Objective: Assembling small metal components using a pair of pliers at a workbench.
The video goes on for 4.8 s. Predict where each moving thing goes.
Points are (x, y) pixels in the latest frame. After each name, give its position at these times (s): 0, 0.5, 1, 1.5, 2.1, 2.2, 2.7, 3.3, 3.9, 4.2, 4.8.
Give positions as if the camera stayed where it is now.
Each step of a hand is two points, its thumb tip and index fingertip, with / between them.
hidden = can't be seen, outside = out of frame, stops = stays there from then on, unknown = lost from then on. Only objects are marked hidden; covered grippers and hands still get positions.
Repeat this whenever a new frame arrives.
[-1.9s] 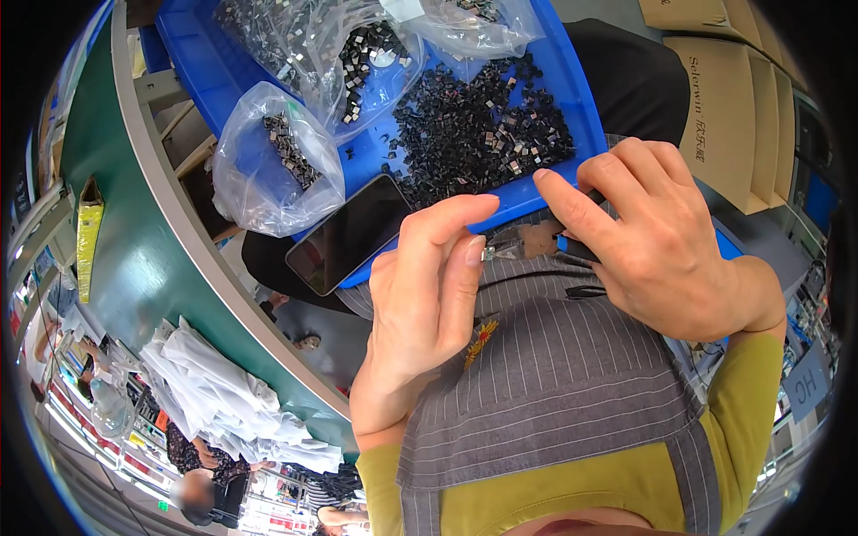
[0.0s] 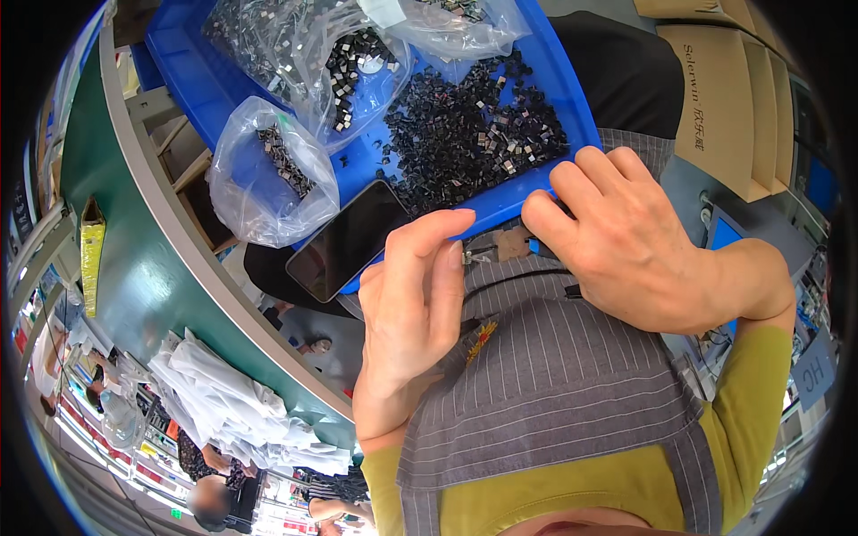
cutting pliers with black and blue handles: (532, 244) (547, 210) (546, 239) (540, 237) (534, 236) stops
small silver metal connector: (464, 257) (460, 259) (465, 257) (463, 256) (462, 251) (460, 251) (459, 248) (458, 244) (456, 243) (450, 243) (445, 243)
left hand: (450, 243)/(458, 212) (437, 239)/(440, 204) (440, 239)/(444, 202) (441, 237)/(442, 204) (441, 236)/(443, 204) (440, 234)/(442, 202) (444, 226)/(445, 194) (442, 230)/(441, 195) (437, 229)/(436, 197) (434, 229)/(432, 194) (420, 221)/(417, 188)
right hand: (565, 224)/(558, 214) (581, 211)/(569, 197) (571, 227)/(543, 201) (579, 208)/(536, 167) (569, 212)/(537, 168) (568, 213)/(539, 170) (563, 207)/(532, 166) (570, 201)/(535, 156) (562, 204)/(539, 162) (557, 206)/(539, 171) (567, 226)/(535, 193)

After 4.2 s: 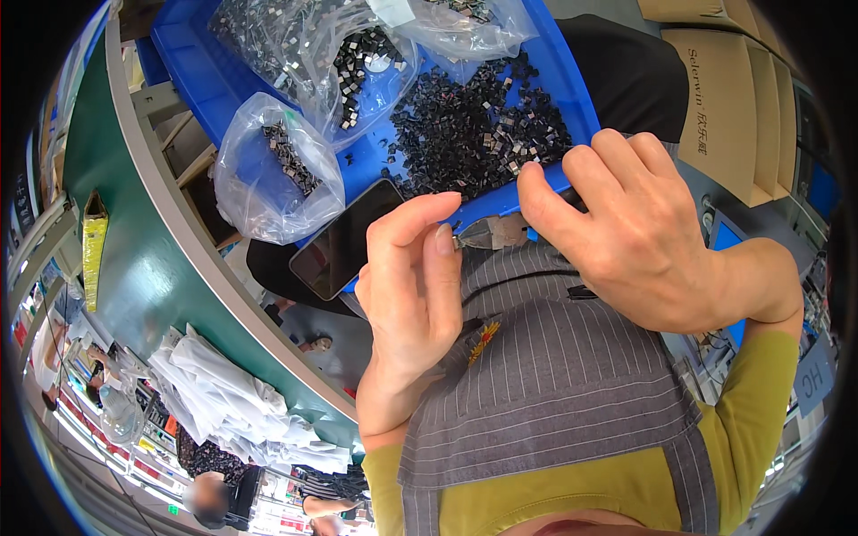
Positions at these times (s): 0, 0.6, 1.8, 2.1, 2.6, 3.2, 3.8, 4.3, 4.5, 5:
cutting pliers with black and blue handles: (530, 232) (535, 232) (539, 217) (535, 214) (528, 216) (518, 217) (533, 204) (536, 221) (531, 222) (526, 222)
small silver metal connector: (456, 243) (452, 243) (450, 229) (451, 228) (447, 226) (443, 225) (444, 222) (451, 226) (448, 228) (442, 232)
left hand: (440, 229)/(438, 194) (426, 220)/(423, 187) (424, 216)/(406, 179) (427, 219)/(407, 185) (435, 221)/(411, 193) (433, 219)/(412, 197) (416, 206)/(404, 175) (424, 218)/(404, 186) (426, 224)/(402, 191) (431, 228)/(411, 197)
right hand: (562, 207)/(545, 172) (571, 228)/(541, 194) (590, 191)/(545, 150) (583, 191)/(543, 149) (578, 197)/(544, 152) (569, 196)/(544, 153) (568, 195)/(534, 148) stops

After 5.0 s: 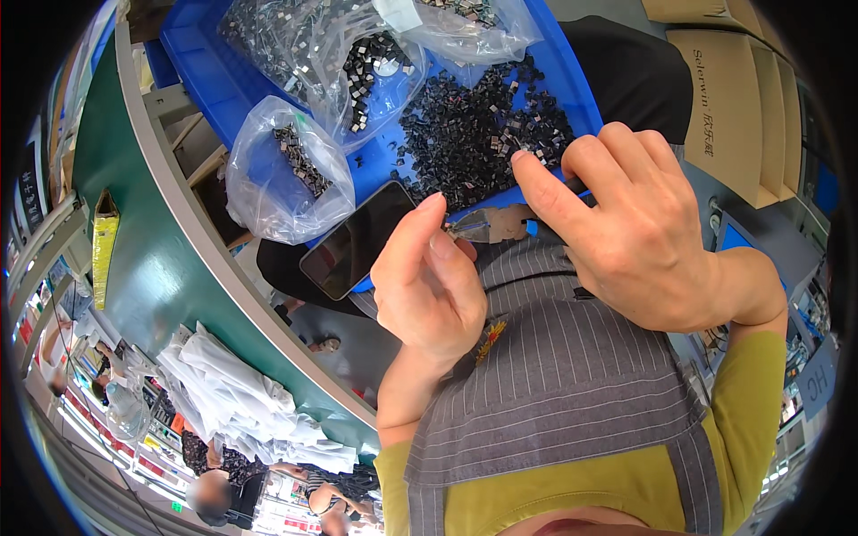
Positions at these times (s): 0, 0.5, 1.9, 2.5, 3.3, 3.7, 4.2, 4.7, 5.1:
cutting pliers with black and blue handles: (531, 224) (529, 221) (524, 229) (524, 220) (514, 250) (517, 250) (517, 246) (521, 242) (526, 249)
small silver metal connector: (449, 233) (449, 231) (438, 235) (451, 235) (459, 234) (464, 234) (471, 228) (471, 227) (479, 236)
left hand: (439, 229)/(419, 199) (437, 228)/(423, 198) (407, 232)/(392, 200) (431, 225)/(417, 195) (434, 228)/(413, 183) (447, 227)/(423, 182) (453, 219)/(436, 173) (462, 223)/(473, 213) (472, 230)/(464, 223)
right hand: (576, 202)/(535, 155) (574, 202)/(536, 152) (568, 205)/(512, 156) (564, 201)/(517, 155) (505, 283)/(494, 255) (506, 287)/(493, 262) (505, 287)/(497, 256) (511, 276)/(504, 245) (510, 282)/(514, 258)

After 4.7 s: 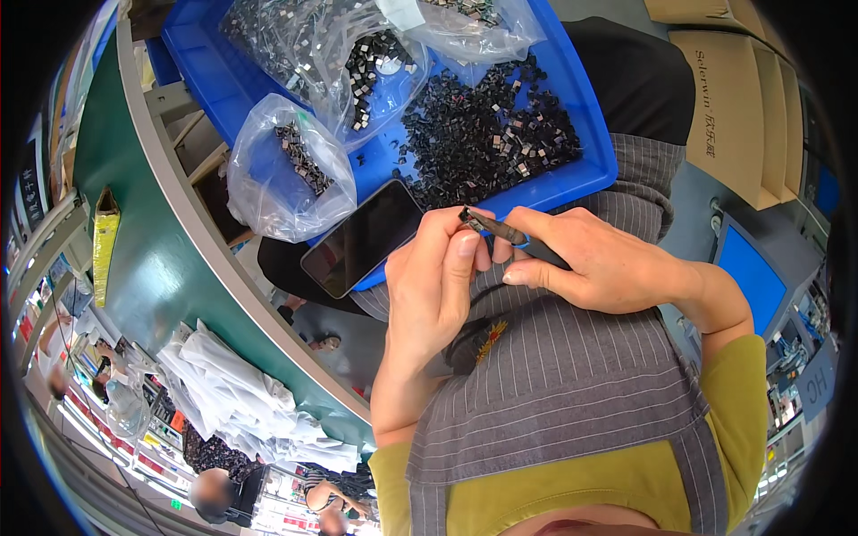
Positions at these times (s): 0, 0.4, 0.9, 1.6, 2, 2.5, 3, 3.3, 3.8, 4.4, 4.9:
cutting pliers with black and blue handles: (523, 241) (527, 248) (539, 240) (551, 244) (548, 192) (533, 172) (524, 173) (536, 175) (532, 236) stops
small silver metal connector: (473, 225) (481, 234) (499, 227) (503, 235) (500, 226) hidden hidden hidden hidden hidden hidden
left hand: (465, 221)/(475, 211) (474, 228)/(466, 221) (487, 230)/(477, 221) (492, 236)/(487, 230) (487, 226)/(487, 217) (474, 90)/(460, 59) (402, 63)/(390, 54) (427, 95)/(427, 82) (485, 248)/(476, 194) (487, 247)/(492, 200) (491, 246)/(493, 198)
right hand: (512, 275)/(506, 244) (512, 281)/(516, 257) (528, 272)/(518, 245) (542, 274)/(528, 249) (537, 214)/(525, 216) (526, 189)/(510, 198) (519, 194)/(505, 201) (526, 200)/(512, 199) (525, 253)/(501, 205) (529, 266)/(507, 216) (527, 261)/(509, 215)

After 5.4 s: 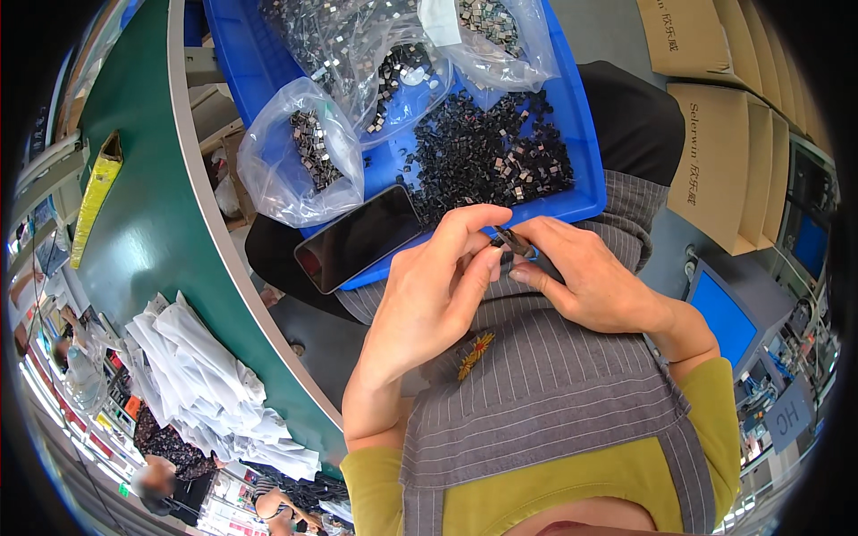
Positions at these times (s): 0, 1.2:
small connector with black casing: (497, 244) (479, 243)
left hand: (488, 253)/(496, 210) (464, 238)/(460, 224)
right hand: (522, 269)/(514, 237) (514, 284)/(509, 259)

